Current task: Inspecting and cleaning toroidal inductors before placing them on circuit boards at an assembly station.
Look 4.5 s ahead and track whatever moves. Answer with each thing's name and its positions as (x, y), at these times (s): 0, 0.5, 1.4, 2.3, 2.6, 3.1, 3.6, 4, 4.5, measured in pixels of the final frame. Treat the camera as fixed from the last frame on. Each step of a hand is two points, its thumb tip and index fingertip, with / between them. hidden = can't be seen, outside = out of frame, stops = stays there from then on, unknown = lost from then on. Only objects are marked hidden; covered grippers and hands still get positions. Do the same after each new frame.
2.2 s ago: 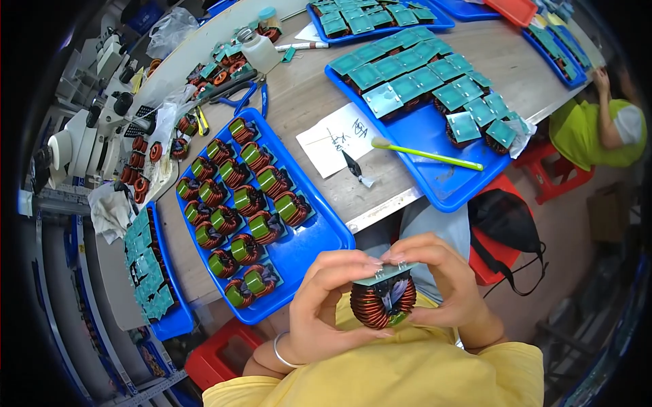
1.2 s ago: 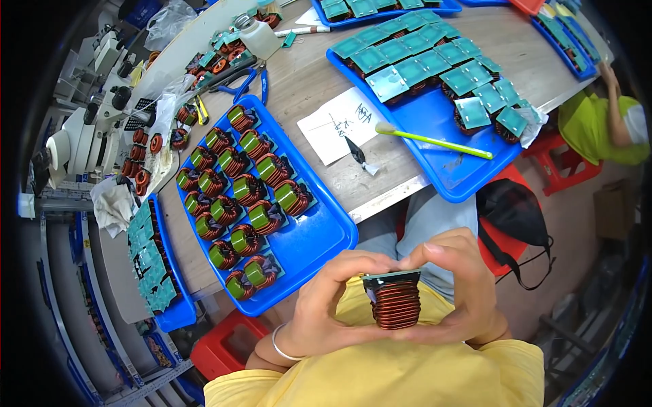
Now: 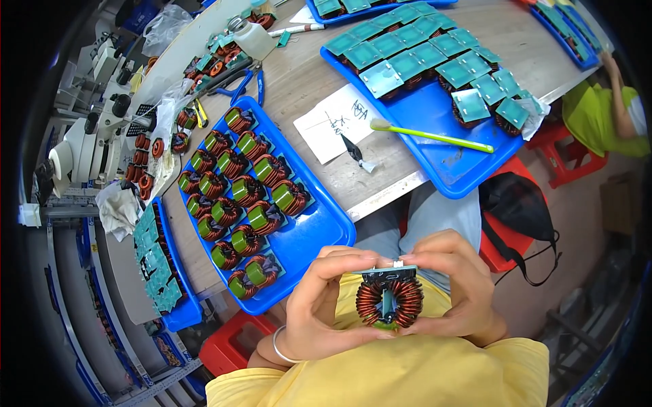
copper-wound toroidal inductor on green board: (389, 296) (399, 296) (411, 299) (371, 284) (364, 295) (367, 303) (377, 318) (381, 313) (381, 311)
small black-handled scraper blade: (354, 152) (354, 152) (354, 152) (348, 148) (344, 141) (404, 206) (401, 305) (403, 302) (402, 298)
left hand: (391, 335)/(369, 258) (392, 330)/(374, 259) (390, 344)/(381, 263) (373, 327)/(352, 245) (370, 339)/(345, 255) (364, 349)/(357, 260) (387, 353)/(373, 270) (391, 342)/(379, 275) (391, 342)/(382, 273)
right hand: (396, 320)/(405, 256) (399, 321)/(416, 260) (401, 332)/(439, 251) (353, 170)/(353, 144) (359, 154)/(354, 138) (421, 216)/(408, 180) (421, 319)/(424, 296) (426, 312)/(422, 297) (432, 309)/(420, 296)

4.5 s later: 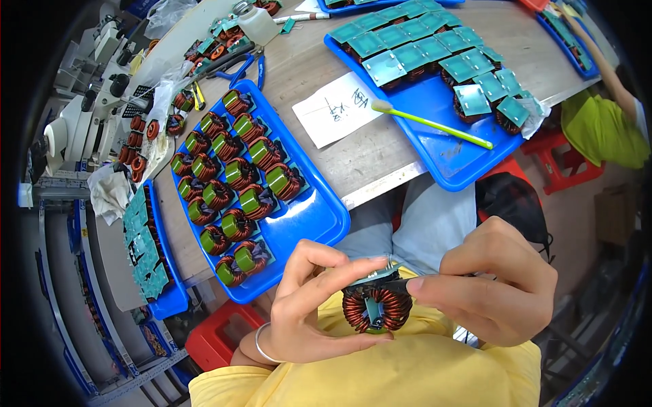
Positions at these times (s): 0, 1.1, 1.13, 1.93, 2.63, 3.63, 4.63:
small black-handled scraper blade: (401, 285) (395, 278) (395, 277) (395, 279) (391, 278) (389, 279) (383, 272)
left hand: (385, 335)/(379, 260) (384, 339)/(375, 258) (384, 339)/(375, 258) (385, 339)/(376, 259) (384, 331)/(374, 256) (386, 324)/(372, 250) (386, 322)/(374, 253)
right hand: (430, 300)/(421, 284) (431, 293)/(418, 275) (431, 292)/(419, 275) (428, 294)/(419, 273) (422, 292)/(415, 271) (417, 296)/(410, 280) (413, 292)/(406, 276)

